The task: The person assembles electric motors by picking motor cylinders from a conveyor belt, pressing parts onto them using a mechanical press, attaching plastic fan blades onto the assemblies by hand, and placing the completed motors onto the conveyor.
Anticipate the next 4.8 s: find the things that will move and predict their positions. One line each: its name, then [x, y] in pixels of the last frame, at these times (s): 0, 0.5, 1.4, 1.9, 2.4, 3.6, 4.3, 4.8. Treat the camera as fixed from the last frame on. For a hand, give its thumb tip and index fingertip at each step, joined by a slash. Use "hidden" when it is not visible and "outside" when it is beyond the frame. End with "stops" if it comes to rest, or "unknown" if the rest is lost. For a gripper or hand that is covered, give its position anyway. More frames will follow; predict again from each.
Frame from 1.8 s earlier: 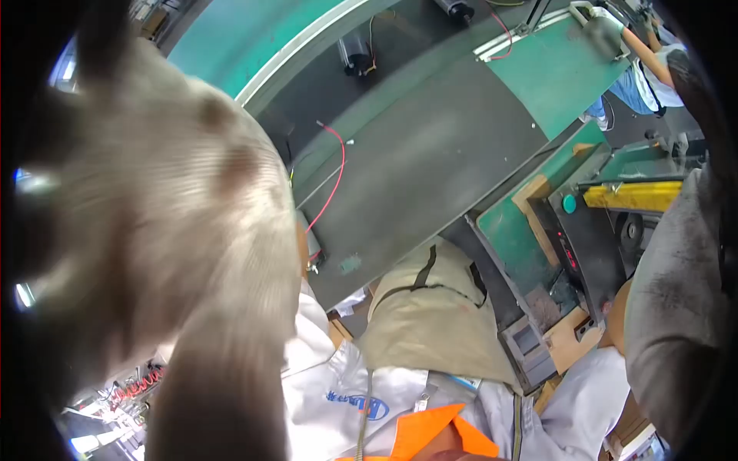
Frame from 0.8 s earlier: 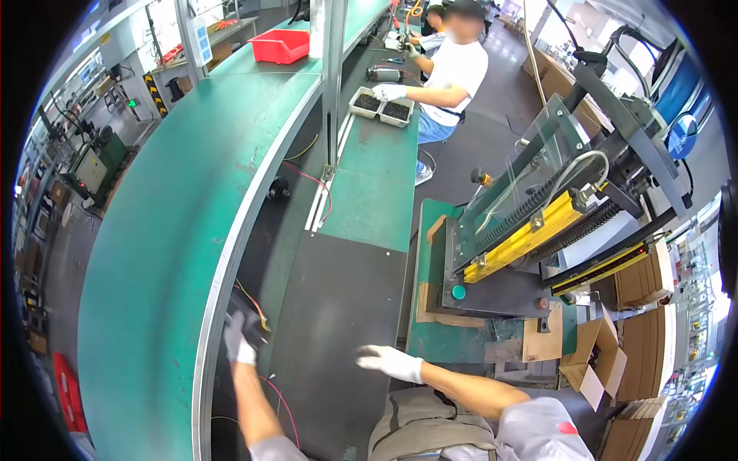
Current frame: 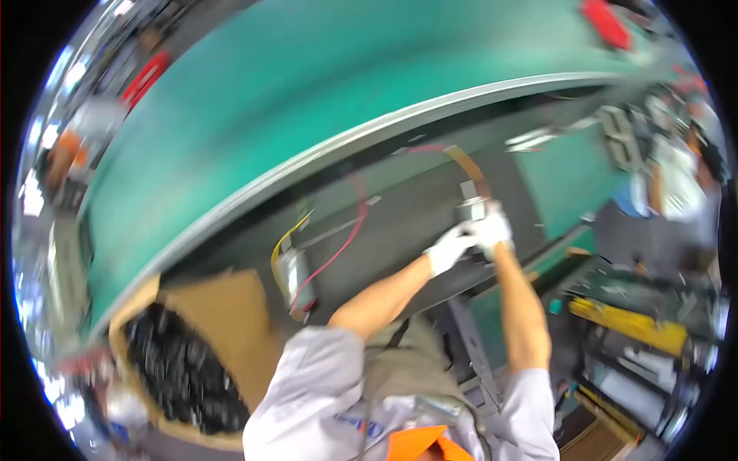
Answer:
grey cylindrical motor with wires: [475, 219] [476, 213] [475, 215] [473, 215] [476, 231] [471, 237] [456, 249] [485, 291]
grey cylindrical motor with wires: hidden hidden hidden [358, 246] [331, 272] stops
left hand: [477, 241]/[482, 230] [271, 184]/[261, 180] [266, 178]/[260, 178] [357, 242]/[358, 232] [345, 277]/[310, 268] [415, 280]/[413, 268] [453, 253]/[464, 253] [458, 299]/[477, 298]
right hand: [466, 227]/[487, 210] [465, 223]/[490, 200] [461, 223]/[488, 200] [461, 227]/[492, 202] [462, 244]/[493, 212] [458, 250]/[483, 230] [453, 274]/[461, 251] [457, 330]/[460, 313]

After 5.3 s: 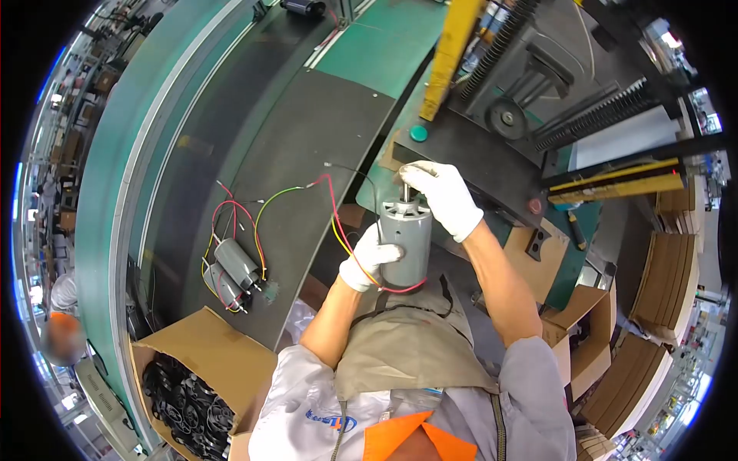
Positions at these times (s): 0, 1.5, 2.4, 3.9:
grey cylindrical motor with wires: [405, 243] [545, 106] [565, 84] hidden
left hand: [400, 251]/[418, 221] [547, 134]/[562, 104] [551, 111]/[532, 73] [429, 201]/[435, 220]
right hand: [405, 174]/[396, 176] [552, 132]/[562, 122] [536, 99]/[559, 98] [584, 338]/[584, 342]

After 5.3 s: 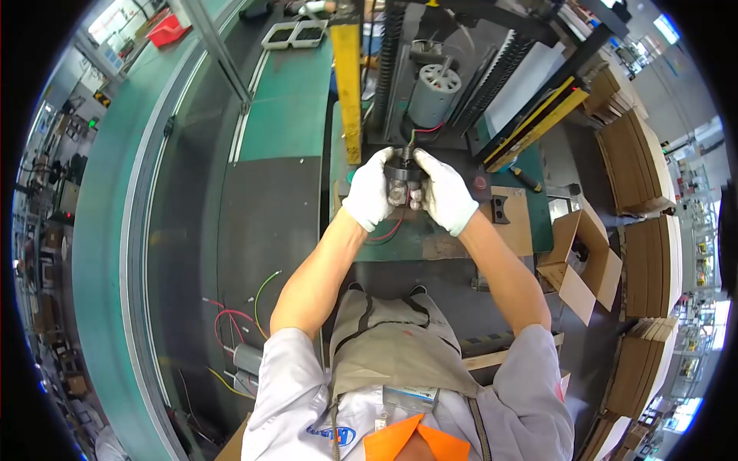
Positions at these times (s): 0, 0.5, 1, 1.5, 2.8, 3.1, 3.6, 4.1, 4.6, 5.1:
grey cylindrical motor with wires: [432, 97] [442, 85] [439, 106] [430, 105] stops
grey cylindrical motor with wires: [249, 360] [249, 360] [249, 360] [249, 360] [249, 360] [249, 360] [249, 360] [249, 357] [241, 343] [273, 317]
black metal flywheel with hub: [402, 172] [471, 57] hidden hidden hidden hidden hidden hidden hidden hidden
left hand: [393, 149]/[412, 158] [454, 106]/[413, 69] [450, 102]/[417, 67] [447, 50]/[457, 53] [361, 205]/[366, 175] [339, 250]/[322, 236] [314, 334]/[309, 329] [263, 350]/[237, 368] [250, 348]/[252, 339] [255, 323]/[277, 301]
right hand: [420, 154]/[407, 157] [482, 49]/[471, 52] [465, 52]/[453, 56] [466, 51]/[453, 51] [479, 289]/[476, 290] [476, 294]/[477, 291] [457, 291]/[458, 290] [357, 294]/[358, 289] [243, 359]/[244, 337] [246, 280]/[256, 283]

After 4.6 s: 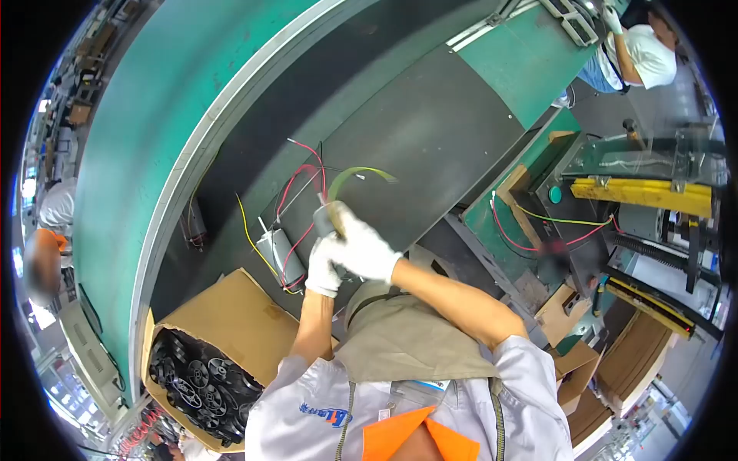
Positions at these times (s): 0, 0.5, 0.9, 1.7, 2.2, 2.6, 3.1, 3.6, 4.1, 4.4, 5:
grey cylindrical motor with wires: [640, 221] [640, 221] [640, 221] [640, 221] [643, 219] [642, 237] [499, 202] [447, 143] stops
grey cylindrical motor with wires: [329, 225] [400, 239] [402, 236] [437, 260] [464, 294] [478, 263] [421, 218] [351, 238] [550, 219] [620, 281] [643, 258]
black metal flywheel with hub: hidden hidden hidden [674, 233] [674, 227] [665, 260] [533, 199] [438, 110] stops
left hand: [332, 237]/[338, 226] [381, 230]/[409, 221] [383, 220]/[424, 226] [417, 236]/[459, 244] [451, 282]/[476, 273] [473, 242]/[492, 246] [401, 207]/[432, 197] [311, 242]/[369, 205] [553, 256]/[562, 191] [612, 294]/[641, 264] [642, 265]/[661, 255]
right hand: [328, 252]/[337, 221] [406, 178]/[404, 185] [426, 171]/[408, 179] [622, 265]/[622, 250] [674, 219]/[677, 224] [664, 248]/[665, 247] [540, 195]/[539, 188] [439, 102]/[438, 107] [573, 230]/[561, 199] [613, 293]/[626, 275] [645, 265]/[653, 257]

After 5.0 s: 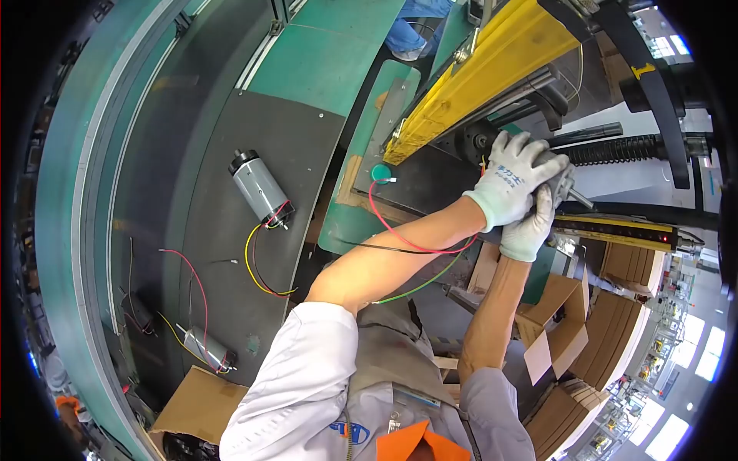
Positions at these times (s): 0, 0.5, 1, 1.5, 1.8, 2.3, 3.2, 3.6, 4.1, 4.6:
grey cylindrical motor with wires: [542, 179] [537, 132] [535, 125] [524, 135] [524, 135] [524, 135] [524, 135] [524, 135] [534, 120] [519, 150]
black metal flywheel with hub: hidden hidden hidden hidden hidden hidden [458, 234] [470, 193] [554, 92] hidden
left hand: [541, 190]/[564, 161] [534, 165]/[512, 107] [534, 160]/[511, 100] [469, 205]/[477, 165] [437, 220]/[438, 193] [438, 221]/[443, 195] [463, 228]/[474, 237] [476, 167]/[486, 186] [548, 159]/[538, 93] [577, 158]/[558, 97]
right hand: [546, 188]/[560, 168] [524, 152]/[547, 135] [515, 137]/[551, 140] [548, 290]/[547, 271] [564, 318]/[563, 319] [541, 317]/[539, 315] [510, 249]/[516, 226] [513, 204]/[497, 199] [596, 108]/[581, 102] [598, 115]/[581, 107]

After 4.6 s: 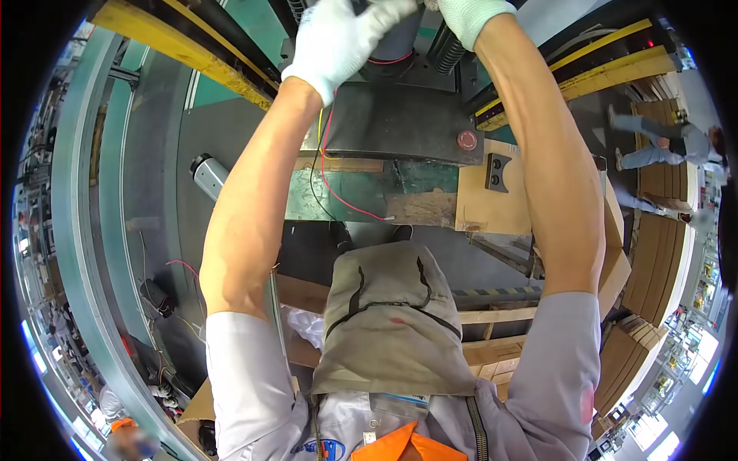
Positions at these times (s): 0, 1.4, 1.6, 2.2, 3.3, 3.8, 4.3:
grey cylindrical motor with wires: [211, 179] [211, 179] [211, 179] [211, 194] [171, 228] stops
grey cylindrical motor with wires: [392, 37] [389, 22] stops
black metal flywheel with hub: [201, 165] [201, 165] [201, 165] [198, 171] [170, 203] stops
left hand: outside [295, 155]/[284, 130] [292, 158]/[282, 130] [215, 187]/[204, 196] [181, 307]/[195, 297] [209, 427]/[198, 422] [204, 430]/[199, 428]
right hand: outside [444, 217]/[434, 221] [405, 244]/[399, 243] [283, 248]/[288, 237] [158, 237]/[148, 201] stops

